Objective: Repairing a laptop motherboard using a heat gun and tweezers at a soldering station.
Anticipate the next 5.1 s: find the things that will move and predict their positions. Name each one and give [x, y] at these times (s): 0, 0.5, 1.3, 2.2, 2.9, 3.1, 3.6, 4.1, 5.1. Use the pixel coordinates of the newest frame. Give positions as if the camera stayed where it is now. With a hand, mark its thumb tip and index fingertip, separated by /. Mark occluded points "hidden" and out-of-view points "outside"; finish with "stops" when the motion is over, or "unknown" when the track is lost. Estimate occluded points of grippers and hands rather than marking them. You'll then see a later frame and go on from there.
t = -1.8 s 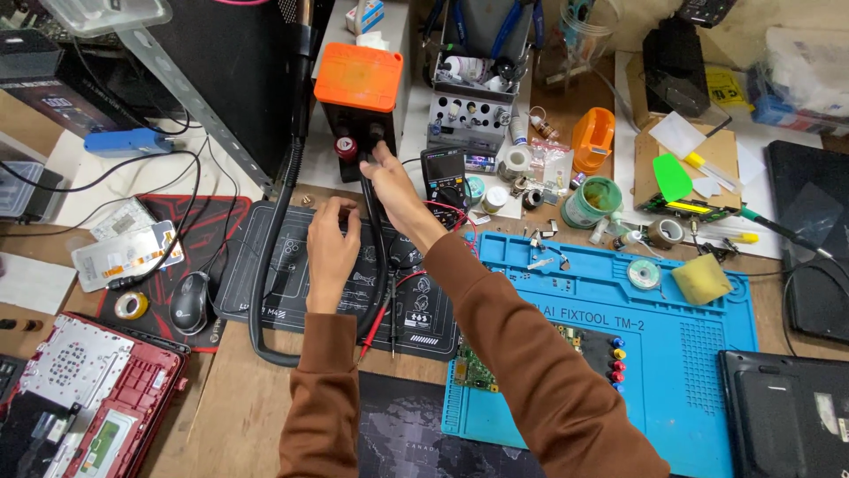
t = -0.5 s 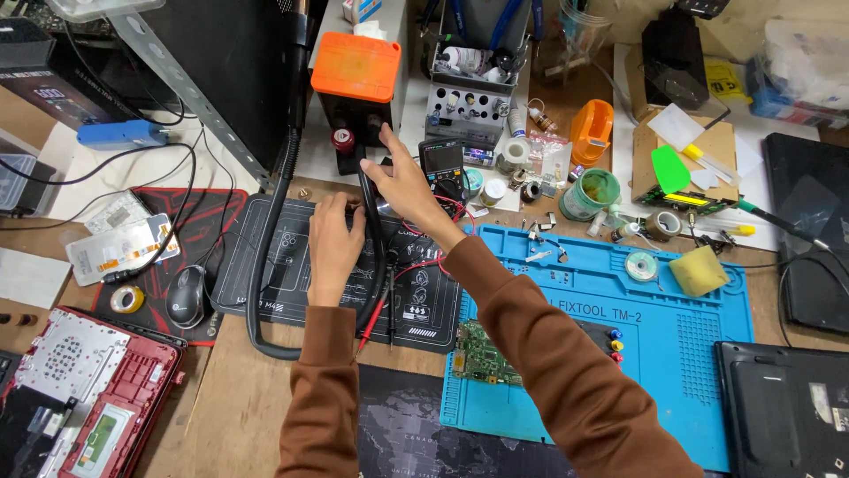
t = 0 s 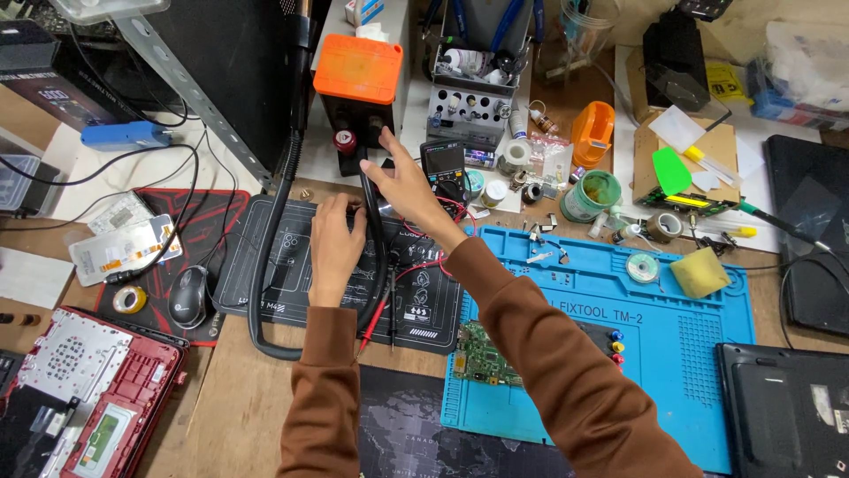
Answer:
metal tweezers: hidden hidden hidden hidden hidden hidden [484, 114] [517, 151] [427, 265]
left hand: [361, 209]/[360, 204] [361, 210]/[359, 203] [361, 209]/[359, 204] [360, 208]/[359, 204] [357, 201]/[358, 205] [360, 203]/[361, 207] [373, 199]/[375, 197] [345, 166]/[336, 154] [297, 108]/[276, 103]
right hand: [364, 164]/[386, 128] [362, 163]/[390, 128] [358, 160]/[386, 126] [359, 158]/[387, 125] [389, 157]/[402, 165] [471, 118]/[471, 123] [489, 115]/[489, 117] [536, 144]/[536, 141] [443, 262]/[422, 269]

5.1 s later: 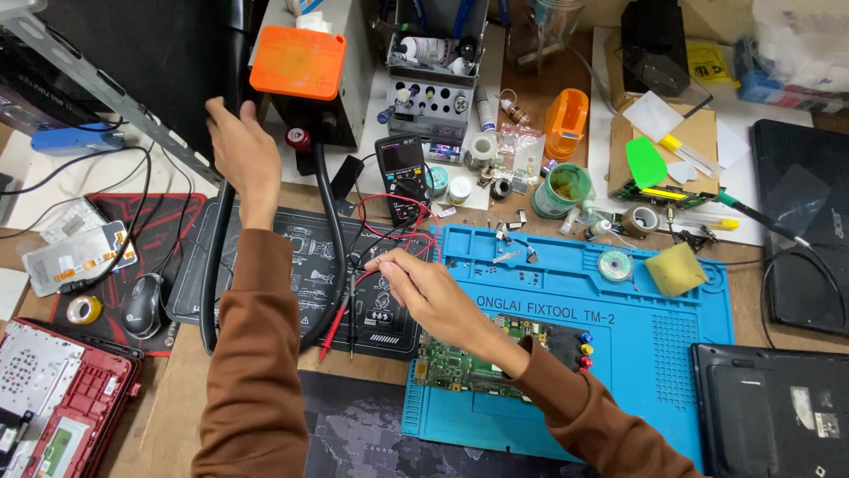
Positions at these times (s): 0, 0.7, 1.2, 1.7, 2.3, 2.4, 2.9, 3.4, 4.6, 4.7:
black hot air gun with hose: [236, 66] [263, 115] [499, 314] [557, 438] [554, 457] [540, 465] [508, 468] [490, 459] [443, 446] [442, 441]
metal tweezers: [373, 271] [461, 373] [592, 410] hidden hidden hidden [635, 405] [643, 399] [611, 394] [607, 394]
left hand: [243, 103]/[222, 99] [258, 162]/[228, 144] [426, 317]/[447, 300] [496, 411]/[551, 412] [532, 477]/[525, 404] [532, 467]/[531, 409] [481, 447]/[499, 420] [455, 429]/[466, 412] [408, 401]/[404, 395] [410, 398]/[406, 392]
right hand: [389, 268]/[369, 274] [455, 379]/[423, 359] [569, 415]/[563, 381] [574, 445]/[583, 418] [533, 451]/[552, 422] [524, 458]/[536, 425] [616, 412]/[609, 372] [633, 389]/[626, 392] [581, 380]/[594, 373] [577, 380]/[590, 371]

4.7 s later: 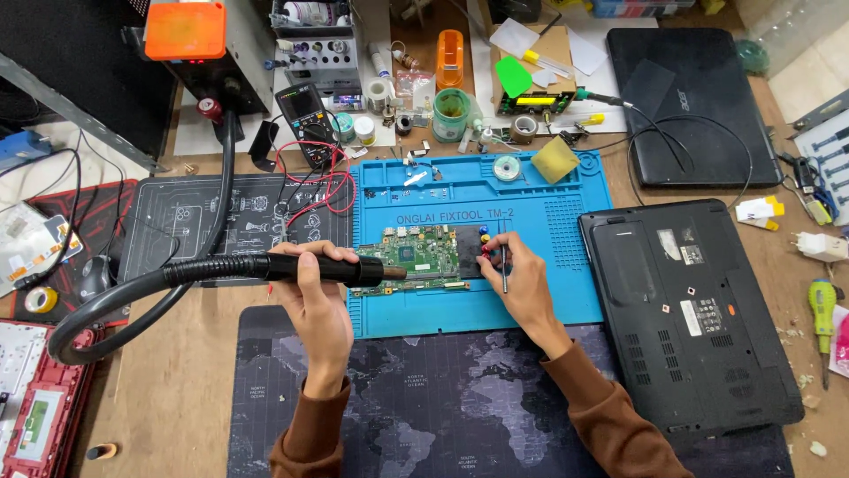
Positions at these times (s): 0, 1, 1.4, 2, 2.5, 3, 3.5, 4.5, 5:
black hot air gun with hose: [328, 270] [343, 262] [357, 263] [383, 226] [429, 189] [426, 193] [417, 194] [413, 194] [423, 192]
metal tweezers: [504, 263] [519, 244] [525, 230] [527, 228] [525, 230] [516, 227] [510, 227] [571, 217] [552, 218]
left hand: [305, 254]/[304, 254] [337, 238]/[320, 247] [355, 243]/[340, 247] [399, 211]/[389, 215] [455, 183]/[448, 185] [451, 192]/[446, 196] [447, 192]/[442, 193] [445, 194]/[440, 198] [454, 189]/[450, 195]
right hand: [480, 258]/[488, 249] [506, 231]/[510, 221] [506, 231]/[505, 223] [511, 229]/[506, 221] [508, 231]/[501, 224] [504, 230]/[508, 224] [507, 229]/[505, 224] [562, 216]/[561, 213] [540, 220]/[542, 214]

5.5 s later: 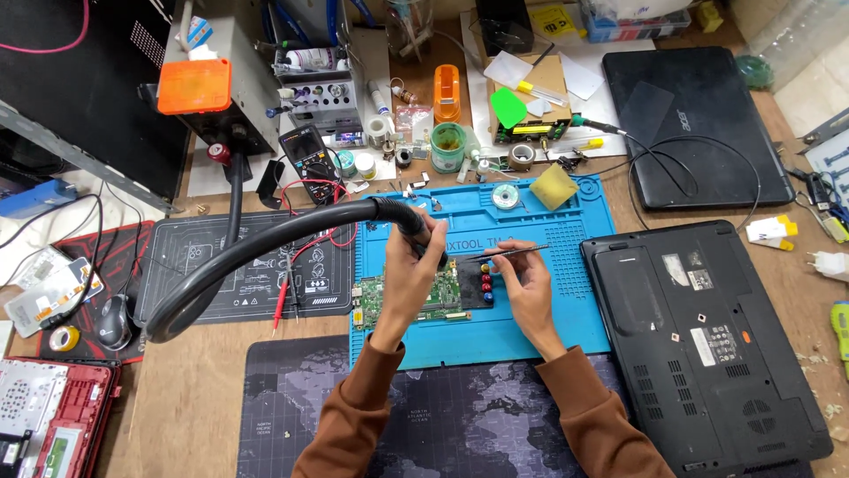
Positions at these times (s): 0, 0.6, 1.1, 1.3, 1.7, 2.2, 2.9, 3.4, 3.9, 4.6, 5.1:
black hot air gun with hose: [415, 230] [429, 224] [432, 218] [428, 219] [437, 221] [433, 224] [432, 223] [424, 227] [427, 221] [435, 231] [440, 234]
left hand: [442, 226]/[440, 231] [458, 222]/[453, 226] [462, 217]/[458, 223] [455, 219]/[453, 225] [464, 222]/[461, 231] [459, 225]/[456, 233] [459, 223]/[456, 230] [451, 226]/[447, 232] [456, 220]/[453, 227] [462, 232]/[457, 240] [466, 234]/[462, 243]
right hand: [495, 256]/[495, 247] [498, 253]/[500, 246] [499, 251]/[499, 245] [499, 251]/[499, 245] [501, 250]/[502, 244] [502, 251]/[502, 244] [503, 251]/[504, 244] stops

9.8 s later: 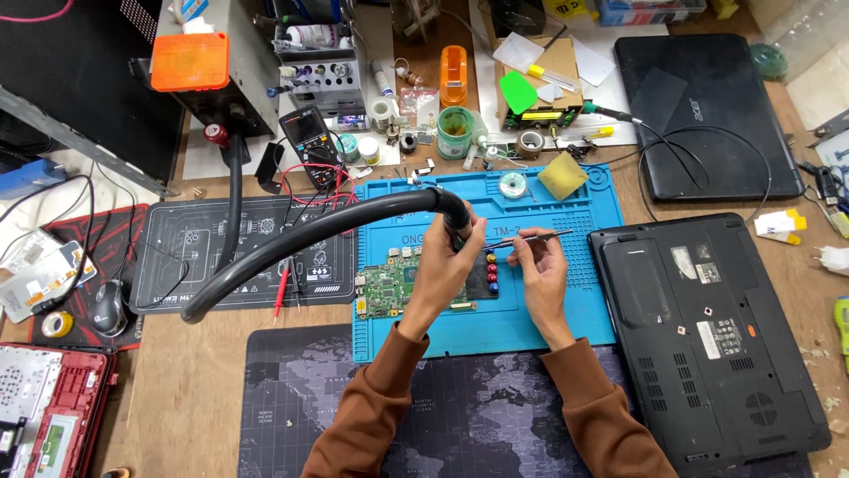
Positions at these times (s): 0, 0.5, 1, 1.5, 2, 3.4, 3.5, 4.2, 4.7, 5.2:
black hot air gun with hose: [456, 219] [448, 216] [452, 217] [456, 219] [448, 217] [423, 222] [410, 221] [394, 210] [399, 190] [394, 193]
metal tweezers: [528, 239] [527, 239] [526, 239] [525, 240] [525, 239] [527, 237] [526, 234] [490, 183] stops
left hand: [484, 223]/[480, 229] [478, 222]/[473, 227] [477, 218]/[473, 228] [482, 223]/[477, 232] [474, 220]/[470, 230] [456, 220]/[454, 222] [444, 217]/[438, 218] [428, 206]/[420, 208] [430, 182]/[421, 185] [428, 183]/[418, 187]
right hand: [519, 240]/[519, 234] [519, 239]/[519, 233] [519, 238]/[518, 234] [518, 239]/[518, 235] [517, 240]/[519, 236] [519, 237]/[521, 233] [517, 235]/[520, 230] [481, 189]/[481, 178] [474, 189]/[475, 177] [475, 189]/[474, 180]

